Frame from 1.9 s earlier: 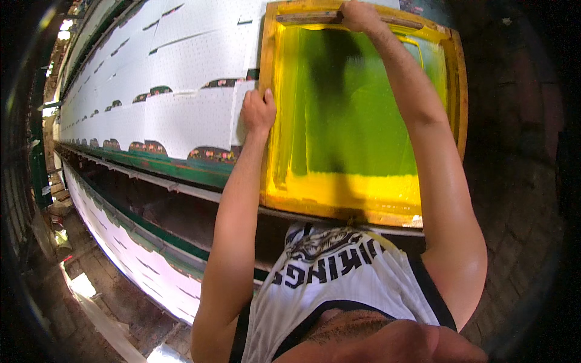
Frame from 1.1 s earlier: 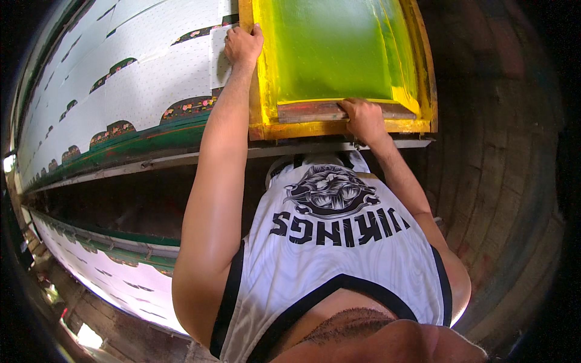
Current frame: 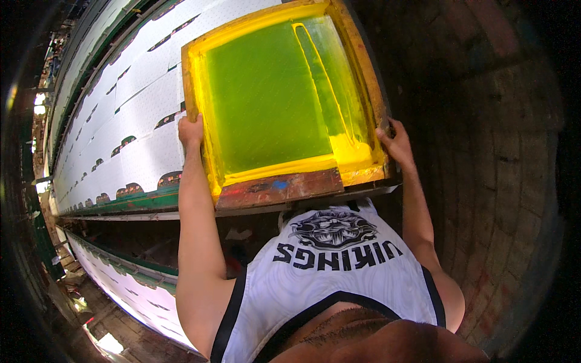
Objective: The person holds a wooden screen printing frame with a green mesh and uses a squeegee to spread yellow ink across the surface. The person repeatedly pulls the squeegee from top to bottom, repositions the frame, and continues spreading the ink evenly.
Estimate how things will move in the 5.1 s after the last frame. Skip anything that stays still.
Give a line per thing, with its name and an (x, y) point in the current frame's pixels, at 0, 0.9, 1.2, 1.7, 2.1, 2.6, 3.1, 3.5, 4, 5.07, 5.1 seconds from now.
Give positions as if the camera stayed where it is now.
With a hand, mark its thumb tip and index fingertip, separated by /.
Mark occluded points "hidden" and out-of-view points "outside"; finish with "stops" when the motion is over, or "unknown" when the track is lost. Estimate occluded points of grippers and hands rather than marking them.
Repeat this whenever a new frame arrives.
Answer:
wooden screen printing frame with green mesh: (281, 102) (296, 100) (299, 116) (287, 113) (251, 102) (226, 80) (224, 81) (236, 82) (258, 63) (273, 77) (278, 77)
wooden squeegee: (280, 189) (277, 202) (289, 212) (294, 199) (298, 175) (279, 135) (291, 110) (307, 88) (327, 33) (307, 49) (308, 49)
left hand: (201, 115)/(191, 121) (201, 124)/(196, 129) (204, 136)/(197, 142) (198, 141)/(189, 151) (185, 165)/(179, 175) (173, 156)/(171, 170) (193, 162)/(194, 172) (229, 162)/(234, 173) (300, 147)/(315, 159) (355, 128)/(373, 142) (354, 124)/(372, 137)
right hand: (375, 132)/(388, 119) (385, 146)/(393, 110) (389, 154)/(397, 122) (375, 130)/(378, 106) (335, 89)/(330, 66) (300, 46)/(288, 28) (285, 36)/(267, 25) (279, 23)/(259, 19) (259, 13)/(239, 22) (229, 44)/(213, 54) (226, 45)/(211, 55)

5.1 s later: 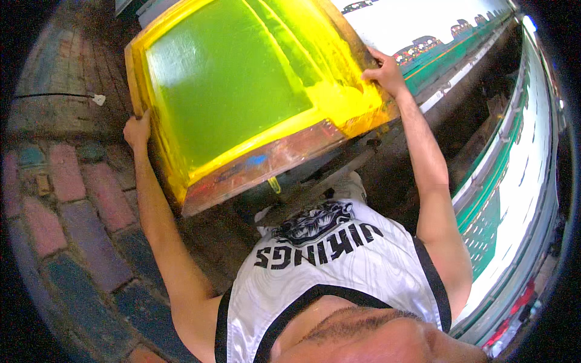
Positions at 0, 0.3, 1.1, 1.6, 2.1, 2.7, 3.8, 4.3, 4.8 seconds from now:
wooden screen printing frame with green mesh: (247, 80) (245, 91) (241, 126) (234, 121) (230, 121) (220, 118) (235, 128) (247, 113) (225, 114)
wooden squeegee: (263, 165) (275, 165) (287, 200) (267, 213) (253, 207) (247, 127) (206, 57) (301, 157) (273, 187)
left hand: (150, 111)/(136, 119) (146, 125)/(136, 136) (149, 166)/(142, 178) (137, 168)/(130, 178) (136, 158)/(132, 167) (136, 159)/(125, 158) (140, 169)/(130, 165) (154, 150)/(141, 146) (135, 164)/(125, 161)
right hand: (366, 74)/(365, 47) (368, 60)/(360, 34) (361, 71)/(353, 42) (350, 75)/(347, 44) (303, 190)/(267, 181) (283, 111)/(259, 101) (211, 37)/(211, 36) (326, 144)/(306, 136) (302, 177)/(281, 167)

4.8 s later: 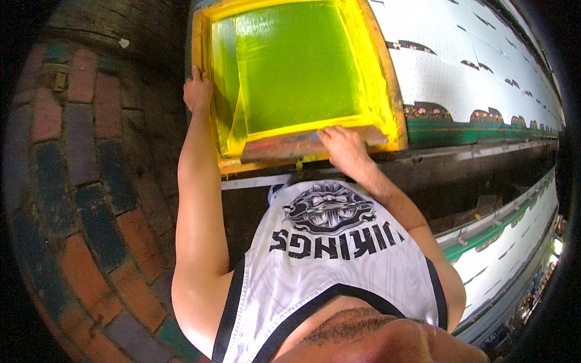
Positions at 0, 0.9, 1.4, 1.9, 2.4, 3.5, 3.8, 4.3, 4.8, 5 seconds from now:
wooden screen printing frame with green mesh: (295, 74) (270, 75) (302, 52) (399, 16) (389, 30) (377, 16) (367, 19) (366, 14) (365, 20) (367, 22)
wooden squeegee: (314, 143) (282, 160) (305, 143) (421, 104) (406, 113) (413, 67) outside outside (383, 27) (402, 86)
left hand: (205, 74)/(195, 68) (177, 90)/(166, 82) (164, 61)/(152, 53) outside outside outside outside outside outside outside
right hand: (334, 147)/(325, 135) (360, 96)/(369, 83) (405, 59)/(411, 48) (470, 69)/(468, 58) (456, 74)/(455, 65) (423, 76)/(416, 56) outside outside (391, 30)/(384, 27) (415, 91)/(404, 80)

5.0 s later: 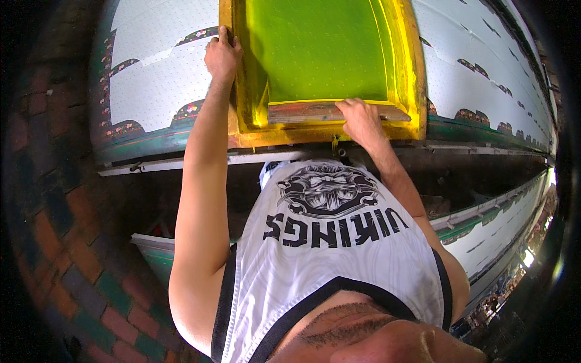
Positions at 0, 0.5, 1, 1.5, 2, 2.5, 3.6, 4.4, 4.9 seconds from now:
wooden screen printing frame with green mesh: (322, 45) (325, 51) (331, 53) (335, 49) (395, 54) (451, 74) (440, 70) (447, 80) (443, 73)
wooden squeegee: (338, 112) (339, 121) (324, 131) (324, 133) (385, 123) (450, 131) (442, 140) (470, 135) (453, 119)
left hand: (237, 39)/(224, 29) (238, 40)/(226, 28) (224, 48)/(215, 33) (221, 48)/(212, 37) (274, 18)/(267, 4) (392, 41)/(386, 26) (409, 50)/(402, 36) (407, 53)/(400, 40) (394, 48)/(386, 39)
right hand: (349, 115)/(341, 105) (349, 126)/(341, 118) (411, 92)/(419, 86) (409, 97)/(418, 86) (454, 92)/(460, 81) (481, 109)/(484, 102) (490, 80)/(487, 75) (474, 142)/(471, 133) (457, 124)/(455, 112)

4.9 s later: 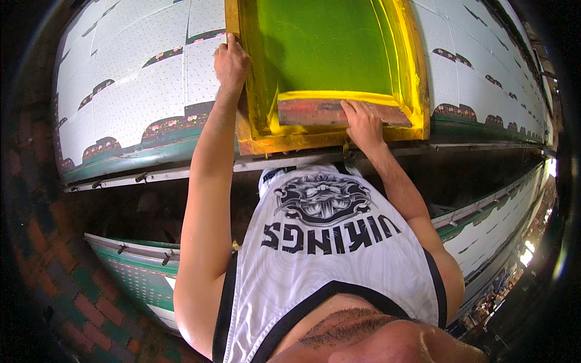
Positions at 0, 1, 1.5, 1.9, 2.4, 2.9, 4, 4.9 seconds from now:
wooden screen printing frame with green mesh: (327, 53) (334, 55) (334, 53) (332, 54) (331, 55) (336, 56) (346, 56) (362, 49)
wooden squeegee: (343, 113) (335, 26) outside outside outside (360, 92) (342, 135) (345, 137)
left hand: (238, 44)/(231, 36) (249, 46)/(237, 36) (243, 49)/(232, 38) (241, 52)/(230, 41) (242, 49)/(232, 39) (245, 44)/(233, 35) (235, 44)/(223, 36) (231, 43)/(218, 37)
right hand: (352, 118)/(345, 103) (341, 28)/(335, 24) outside outside outside (368, 98)/(364, 91) (427, 98)/(431, 89) (434, 84)/(440, 80)

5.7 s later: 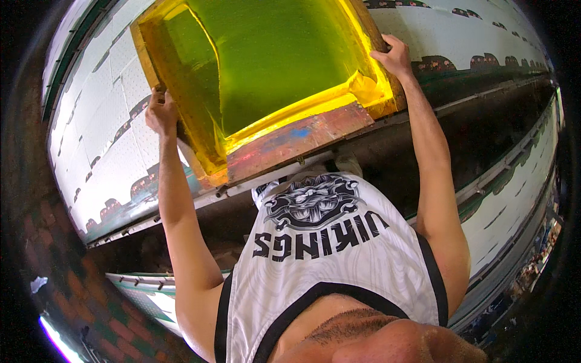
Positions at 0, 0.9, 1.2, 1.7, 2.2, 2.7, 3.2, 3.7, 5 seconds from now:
wooden screen printing frame with green mesh: (268, 65) (280, 64) (283, 55) (282, 52) (284, 53) (284, 55) (286, 59) (291, 57) (276, 58)
wooden squeegee: (300, 140) (310, 138) (317, 129) (281, 44) outside outside (318, 108) (323, 118) (302, 151)
left hand: (166, 92)/(155, 87) (189, 88)/(180, 84) (193, 84)/(183, 79) (197, 84)/(188, 77) (198, 89)/(188, 81) (196, 87)/(186, 80) (201, 80)/(187, 74) (202, 77)/(188, 73) (192, 92)/(183, 101)
right hand: (371, 53)/(379, 35) (354, 98)/(355, 71) (330, 139)/(317, 123) (290, 46)/(287, 43) outside outside (330, 105)/(321, 101) (335, 119)/(330, 115) (407, 32)/(405, 29)

